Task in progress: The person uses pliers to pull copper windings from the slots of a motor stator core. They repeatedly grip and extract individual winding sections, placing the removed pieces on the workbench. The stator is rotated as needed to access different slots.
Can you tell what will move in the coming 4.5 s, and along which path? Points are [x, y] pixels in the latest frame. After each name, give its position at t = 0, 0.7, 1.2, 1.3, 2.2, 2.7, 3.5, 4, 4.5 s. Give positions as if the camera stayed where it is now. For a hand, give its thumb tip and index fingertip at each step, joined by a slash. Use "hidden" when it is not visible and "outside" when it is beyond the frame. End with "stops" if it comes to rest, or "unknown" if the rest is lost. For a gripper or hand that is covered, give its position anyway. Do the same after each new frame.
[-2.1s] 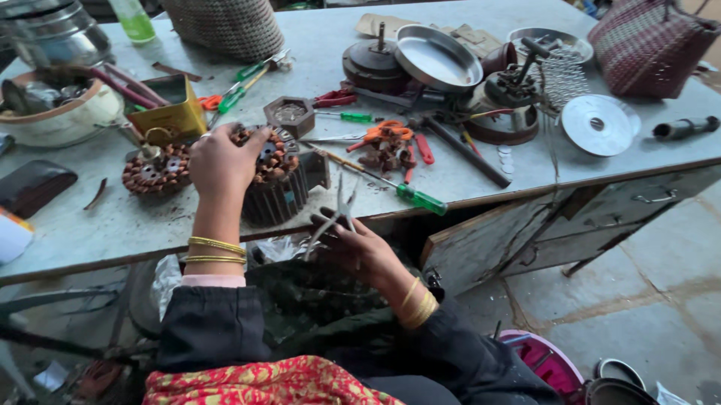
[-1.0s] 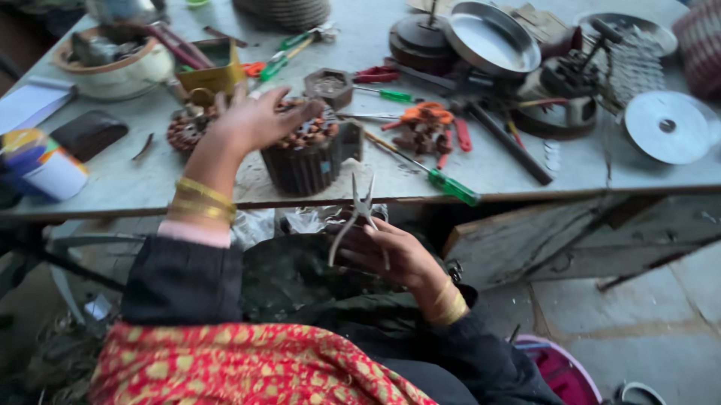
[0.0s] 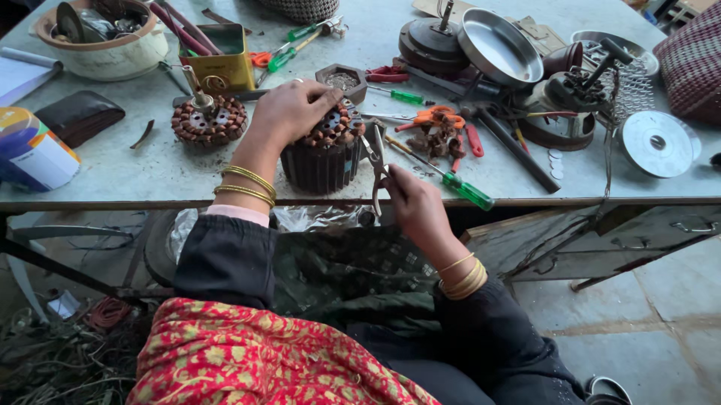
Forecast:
silver needle-nose pliers: [379, 166] [374, 151] [373, 153] [368, 153] [382, 140] [369, 159] [369, 165] [377, 156] [379, 158]
left hand: [343, 93]/[327, 94] [349, 92]/[335, 101] [350, 93]/[335, 99] [351, 94]/[334, 98] [345, 86]/[331, 101] [349, 89]/[332, 100] [357, 103]/[339, 100] stops
right hand: [384, 179]/[389, 164] [376, 162]/[369, 140] [382, 158]/[369, 180] [382, 162]/[363, 187] [387, 159]/[397, 155] [373, 172]/[368, 198] [383, 182]/[367, 182] [381, 170]/[387, 159] [379, 184]/[391, 160]

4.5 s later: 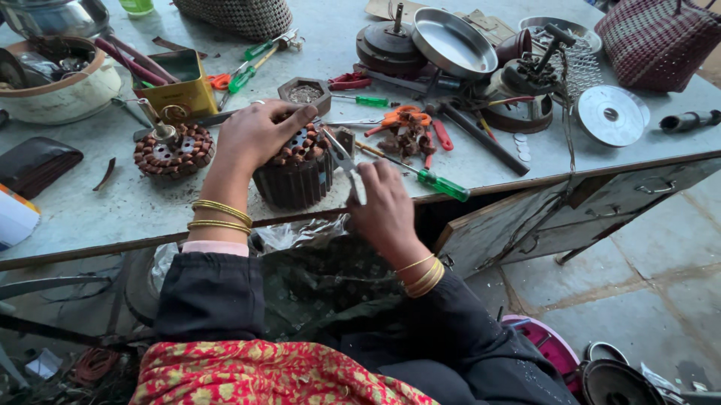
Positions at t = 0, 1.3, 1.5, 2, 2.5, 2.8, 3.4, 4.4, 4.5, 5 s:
silver needle-nose pliers: [348, 166] [362, 159] [391, 143] [393, 139] [374, 143] [366, 156] [362, 178] [346, 174] [345, 171] [334, 154]
small copper winding piece: [323, 139] [350, 124] [391, 109] [410, 126] hidden hidden hidden hidden hidden hidden
right hand: [353, 192]/[361, 166] [361, 174]/[355, 165] [391, 154]/[377, 153] [395, 144]/[387, 149] [379, 145]/[374, 152] [370, 166]/[361, 176] [368, 201]/[364, 194] [354, 189]/[357, 199] [353, 184]/[358, 194] [344, 167]/[363, 167]

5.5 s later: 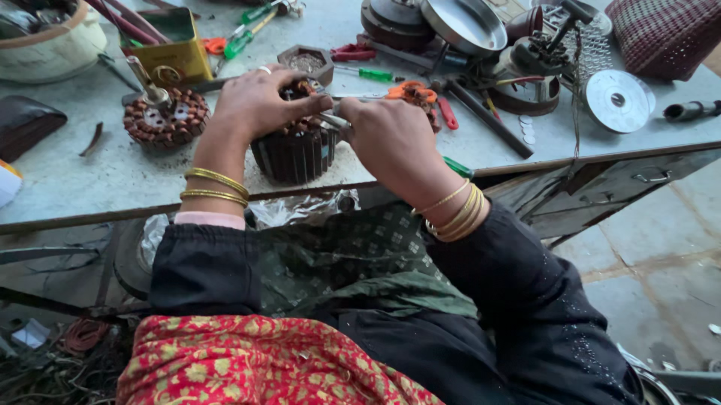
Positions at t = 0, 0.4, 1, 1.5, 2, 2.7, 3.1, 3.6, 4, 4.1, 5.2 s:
silver needle-nose pliers: [338, 121] [341, 131] [330, 126] [333, 131] [324, 114] [348, 128] [348, 126] [348, 130] [349, 135] [346, 132] [339, 167]
small copper winding piece: hidden hidden hidden hidden hidden hidden hidden hidden hidden [309, 114] [321, 124]
left hand: [328, 109]/[299, 71] [327, 115]/[292, 71] [320, 97]/[291, 68] [324, 105]/[296, 72] [319, 89]/[293, 69] [307, 79]/[293, 82] [307, 73]/[293, 77] [308, 73]/[295, 87] [310, 75]/[294, 86] [308, 73]/[298, 84] [307, 82]/[293, 86]
right hand: [345, 131]/[355, 119] [376, 154]/[360, 128] [366, 141]/[341, 122] [358, 160]/[344, 121] [351, 126]/[340, 97] [363, 141]/[370, 131] [364, 139]/[368, 129] [371, 155]/[382, 144] [354, 162]/[375, 154] [359, 157]/[369, 142] [348, 198]/[343, 186]

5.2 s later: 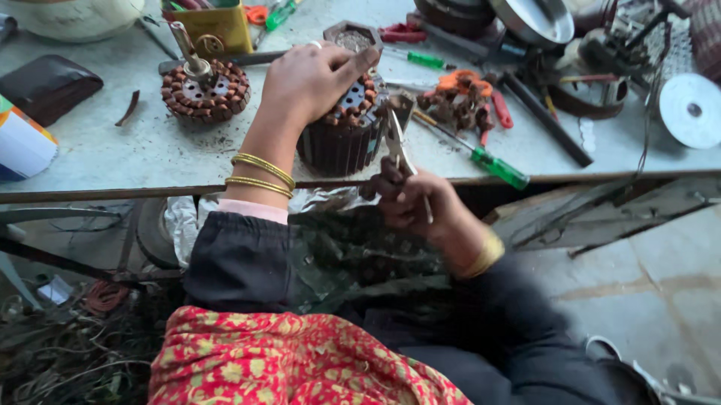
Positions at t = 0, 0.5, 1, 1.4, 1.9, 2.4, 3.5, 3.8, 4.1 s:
silver needle-nose pliers: [400, 158] [402, 152] [451, 108] [455, 86] [430, 130] [391, 162] [402, 158] [415, 154] [417, 154]
small copper winding piece: [385, 110] [397, 108] [477, 68] hidden hidden hidden hidden hidden hidden
left hand: [376, 62]/[354, 64] [375, 55]/[354, 64] [379, 57]/[354, 60] [381, 54]/[353, 64] [373, 58]/[348, 64] [375, 45]/[341, 60] [381, 48]/[347, 59] stops
right hand: [408, 192]/[402, 179] [386, 185]/[387, 164] [474, 108]/[446, 98] [462, 88]/[443, 101] [443, 140]/[429, 138] [401, 188]/[389, 186] [417, 182]/[400, 162] [424, 172]/[406, 160] [425, 168]/[405, 160]

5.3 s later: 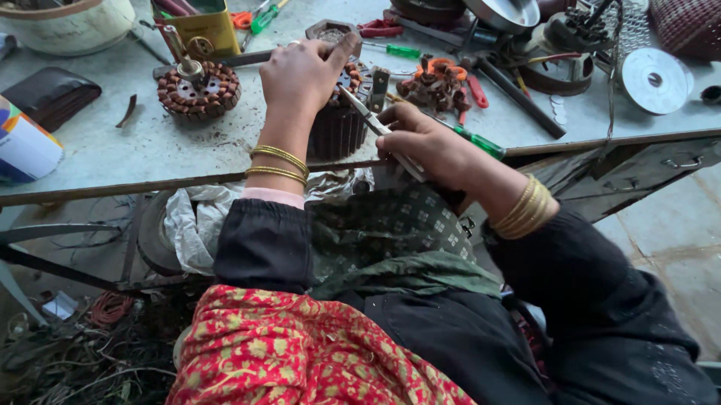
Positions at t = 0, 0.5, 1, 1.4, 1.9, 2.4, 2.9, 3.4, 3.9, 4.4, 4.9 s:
silver needle-nose pliers: [377, 125] [376, 112] [365, 128] [364, 129] [368, 113] [381, 107] [378, 124] [376, 114] [383, 130] [372, 140] [382, 230]
partly stripped copper-wound stator with shaft: [336, 82] [330, 80] [323, 83] [327, 82] [325, 78] [327, 73] [324, 89] [323, 96] [322, 86] [321, 88] [323, 94]
left hand: [359, 42]/[328, 56] [359, 41]/[322, 49] [363, 43]/[327, 51] [356, 43]/[327, 53] [344, 39]/[321, 47] [351, 58]/[316, 40] [347, 65]/[325, 46] [337, 77]/[314, 69] [339, 66]/[317, 45] [339, 72]/[319, 48] [337, 68]/[313, 27]
right hand: [379, 138]/[370, 124] [376, 133]/[390, 145] [373, 145]/[376, 153] [373, 151]/[360, 155] [389, 135]/[389, 130] [386, 130]/[397, 128] [382, 151]/[376, 146] [399, 135]/[400, 128] [394, 166]/[376, 149] [391, 178]/[369, 133] [405, 266]/[371, 246]

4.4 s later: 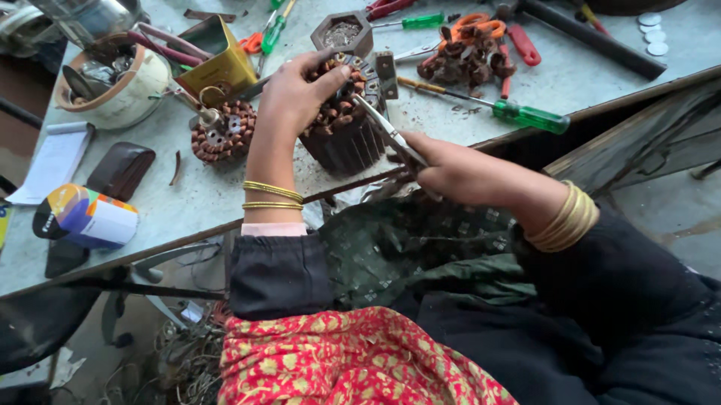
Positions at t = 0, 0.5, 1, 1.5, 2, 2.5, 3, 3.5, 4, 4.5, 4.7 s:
silver needle-nose pliers: [394, 137] [431, 226] [412, 239] [413, 240] [417, 237] [419, 229] [413, 231] [410, 229] stops
partly stripped copper-wound stator with shaft: [335, 96] [336, 102] [336, 101] [311, 76] [277, 69] [227, 52] [268, 60] [315, 65] [290, 34] [338, 91] [345, 80]
left hand: [346, 75]/[326, 54] [339, 74]/[314, 36] [351, 151]/[316, 50] [306, 96]/[300, 42] [235, 59]/[259, 41] [157, 66]/[201, 28] [204, 62]/[252, 26] [246, 67]/[305, 26] [283, 51]/[275, 17] [367, 123]/[329, 70] [384, 107]/[329, 51]
right hand: [422, 174]/[390, 130] [461, 263]/[423, 244] [432, 268]/[402, 249] [433, 266]/[405, 251] [436, 264]/[407, 248] [437, 257]/[408, 244] [434, 258]/[405, 245] [432, 256]/[401, 240] [433, 253]/[403, 238] [431, 256]/[402, 240] [423, 246]/[405, 231]

